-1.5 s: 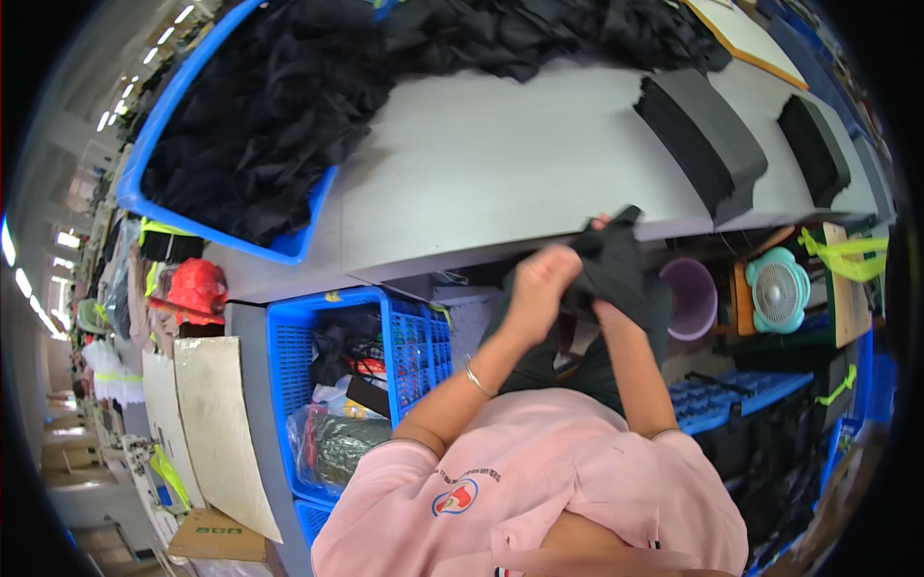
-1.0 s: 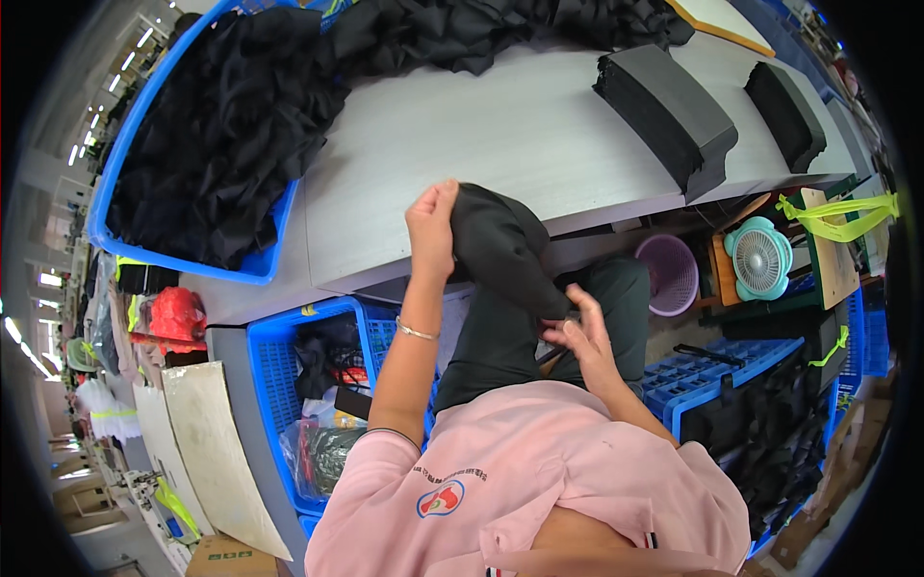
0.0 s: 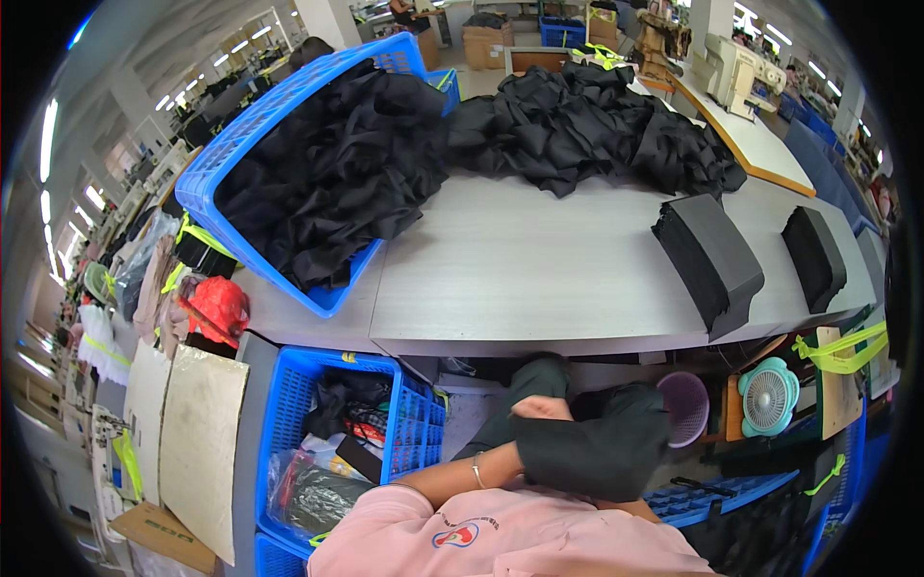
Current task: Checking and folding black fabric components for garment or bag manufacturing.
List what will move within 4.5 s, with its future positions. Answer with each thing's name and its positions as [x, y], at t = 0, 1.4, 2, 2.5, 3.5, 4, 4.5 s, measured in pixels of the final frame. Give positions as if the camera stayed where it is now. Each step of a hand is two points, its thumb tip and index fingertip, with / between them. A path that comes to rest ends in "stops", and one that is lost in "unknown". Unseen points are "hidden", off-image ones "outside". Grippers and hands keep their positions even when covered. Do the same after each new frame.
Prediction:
black fabric pouch with strap loop: [592, 450] [543, 421] [527, 396] [535, 393] [519, 382] [574, 309] [582, 300]
left hand: [569, 447]/[585, 451] [557, 386]/[554, 338] [542, 404]/[543, 375] unknown
right hand: [509, 414]/[507, 423] [616, 386]/[611, 397] [584, 379]/[606, 352] [591, 363]/[598, 347] [582, 413]/[587, 409] [656, 294]/[662, 282] [565, 366]/[581, 352]

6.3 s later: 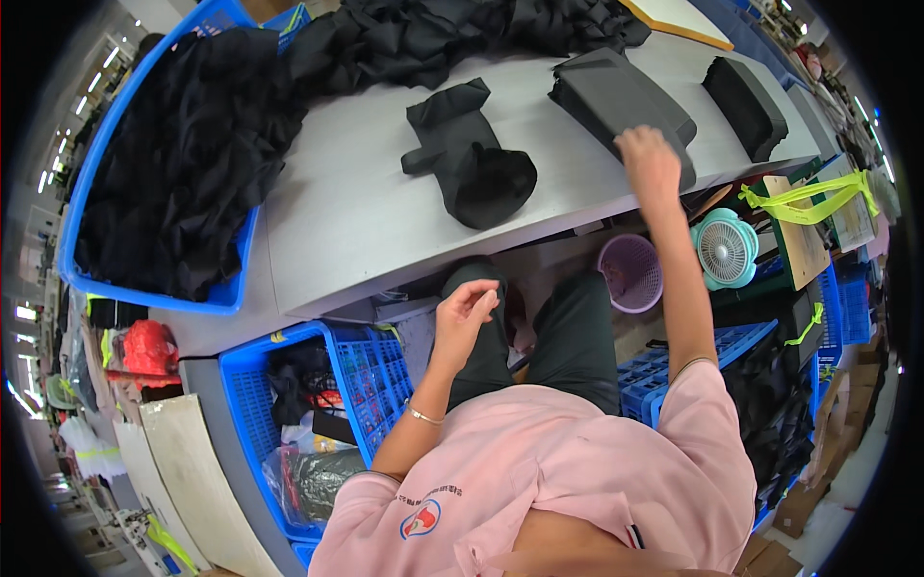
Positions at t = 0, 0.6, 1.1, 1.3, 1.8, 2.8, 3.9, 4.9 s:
black fabric pouch with strap loop: [468, 156] [468, 156] [468, 156] [468, 156] [513, 175] [548, 218] [497, 205] [490, 197]
dark gray stiff insert panel: [628, 101] [556, 303] [530, 283] [530, 261] hidden hidden hidden hidden
left hand: [491, 294]/[495, 283] [540, 298]/[576, 287] [539, 280]/[539, 270] [480, 233]/[473, 210] [507, 259]/[530, 239] [523, 305]/[525, 260] [460, 287]/[457, 261] [502, 292]/[511, 293]
right hand: [623, 146]/[628, 146] [562, 340]/[562, 345] [546, 325]/[560, 293] [549, 300]/[557, 274] [528, 250]/[530, 230] [568, 246]/[551, 231] [500, 267]/[490, 248] [471, 267]/[480, 256]

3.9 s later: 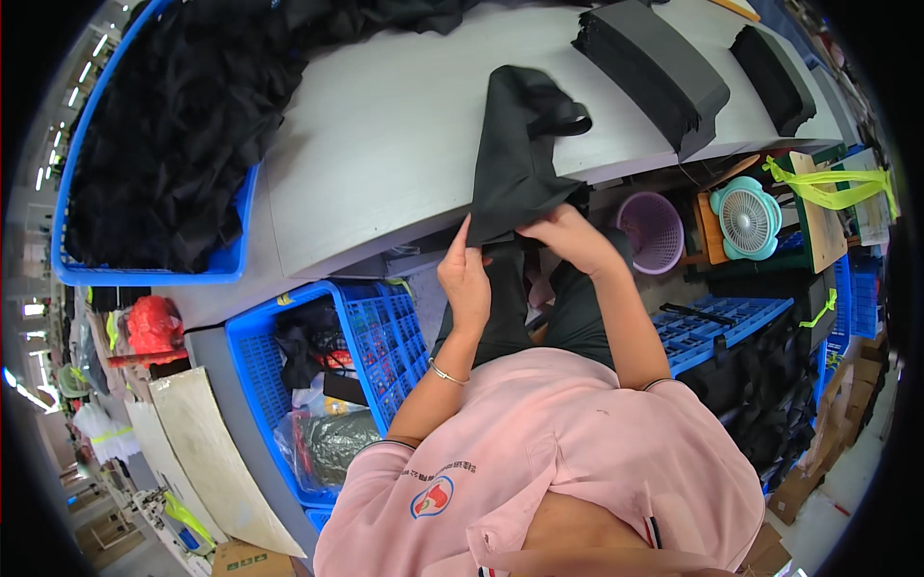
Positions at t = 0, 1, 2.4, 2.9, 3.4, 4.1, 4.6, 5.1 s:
black fabric pouch with strap loop: [520, 156] [511, 147] [512, 230] [511, 264] [630, 306] [696, 415] [724, 386] hidden
left hand: [480, 242]/[477, 214] [523, 247]/[533, 250] [502, 255]/[493, 232] [498, 263]/[505, 250] [589, 344]/[599, 317] [556, 318]/[557, 304] [331, 168]/[322, 153] [394, 185]/[396, 180]
right hand: [524, 222]/[512, 201] [491, 220]/[500, 209] [594, 246]/[596, 240] [578, 252]/[568, 255] [702, 318]/[703, 317] [723, 441]/[732, 444] [759, 407]/[774, 399] [585, 240]/[583, 206]

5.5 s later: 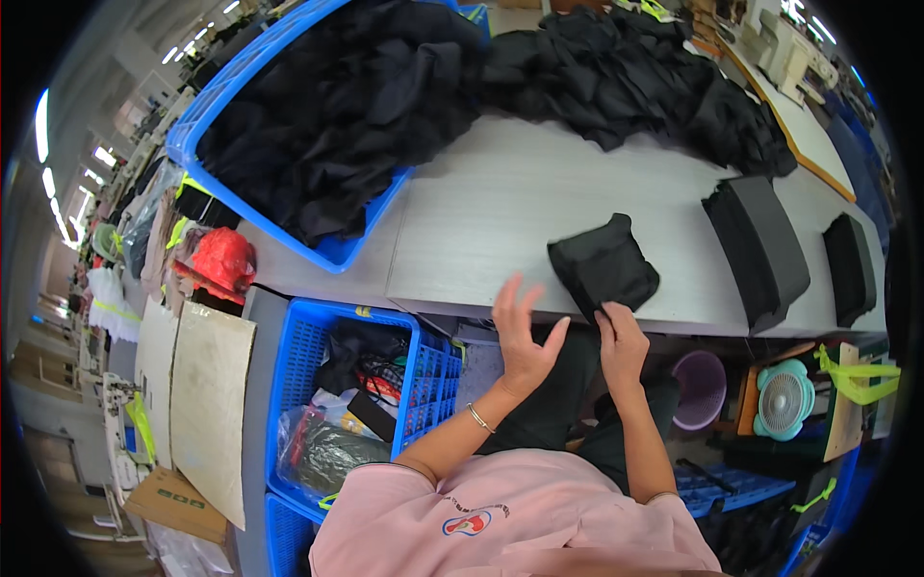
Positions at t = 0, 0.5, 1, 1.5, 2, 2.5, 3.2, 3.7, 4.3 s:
black fabric pouch: [603, 267] [611, 277] [644, 342] [628, 363] [625, 412] [584, 329] [580, 402] [607, 427] [511, 378]
left hand: [563, 321]/[540, 291] [610, 305]/[616, 278] [643, 411]/[669, 393] [633, 441]/[647, 434] [610, 480]/[622, 482] [565, 258]/[573, 265] [614, 370]/[602, 366] [604, 409]/[626, 412] [505, 265]/[501, 278]
right hand: [598, 317]/[604, 305] [644, 344]/[660, 331] [621, 346]/[625, 334] [607, 324]/[608, 306] [586, 371]/[581, 377] [603, 403]/[596, 390] [636, 377]/[624, 368] [568, 353]/[567, 364] [568, 368]/[560, 364]

